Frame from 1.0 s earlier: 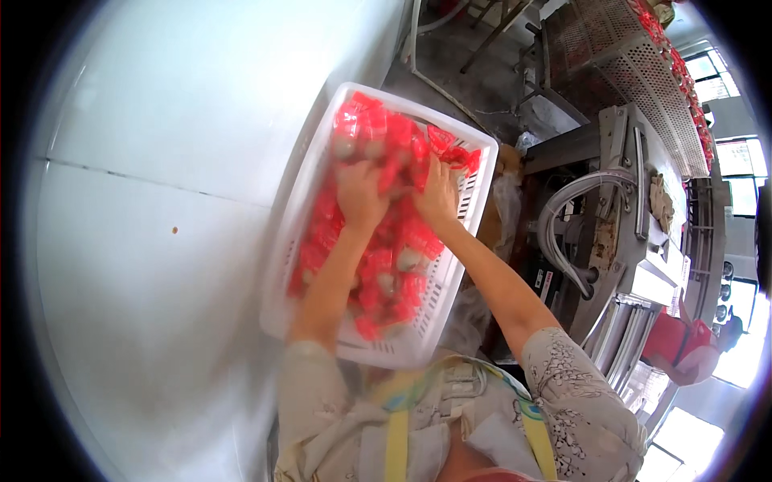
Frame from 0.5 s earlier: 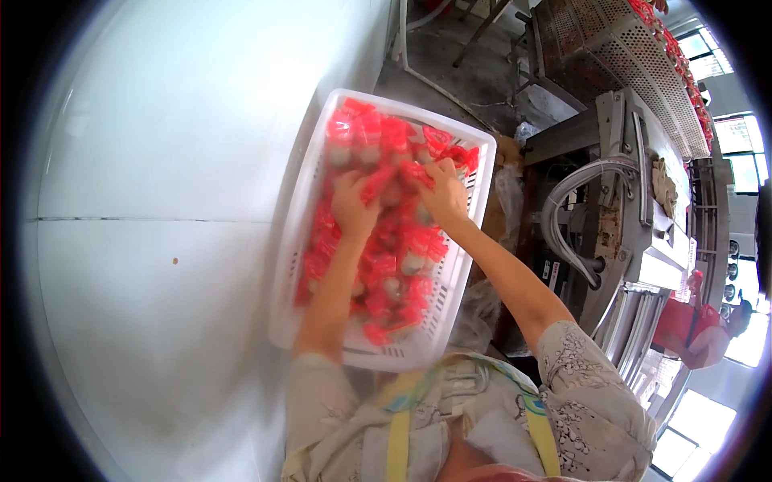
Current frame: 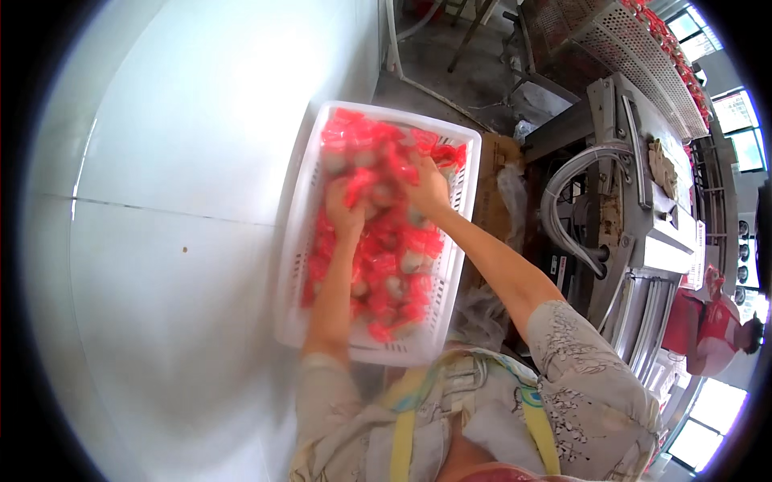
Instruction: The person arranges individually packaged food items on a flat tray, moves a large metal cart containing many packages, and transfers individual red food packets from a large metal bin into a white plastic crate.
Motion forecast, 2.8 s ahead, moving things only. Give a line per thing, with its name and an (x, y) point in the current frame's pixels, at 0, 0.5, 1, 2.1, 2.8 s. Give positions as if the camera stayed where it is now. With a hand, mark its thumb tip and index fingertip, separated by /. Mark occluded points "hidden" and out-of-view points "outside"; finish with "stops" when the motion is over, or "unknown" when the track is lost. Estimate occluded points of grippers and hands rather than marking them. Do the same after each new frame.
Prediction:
bunch of red food packets: (384, 189) (381, 186) (538, 183) (636, 372) (640, 367)
left hand: (361, 187)/(354, 181) (322, 188)/(319, 180) (459, 150)/(454, 143) (631, 363)/(643, 345) (634, 320)/(635, 315)
right hand: (396, 179)/(406, 162) (415, 177)/(427, 158) (588, 201)/(586, 191) (627, 374)/(632, 381) (637, 335)/(642, 336)

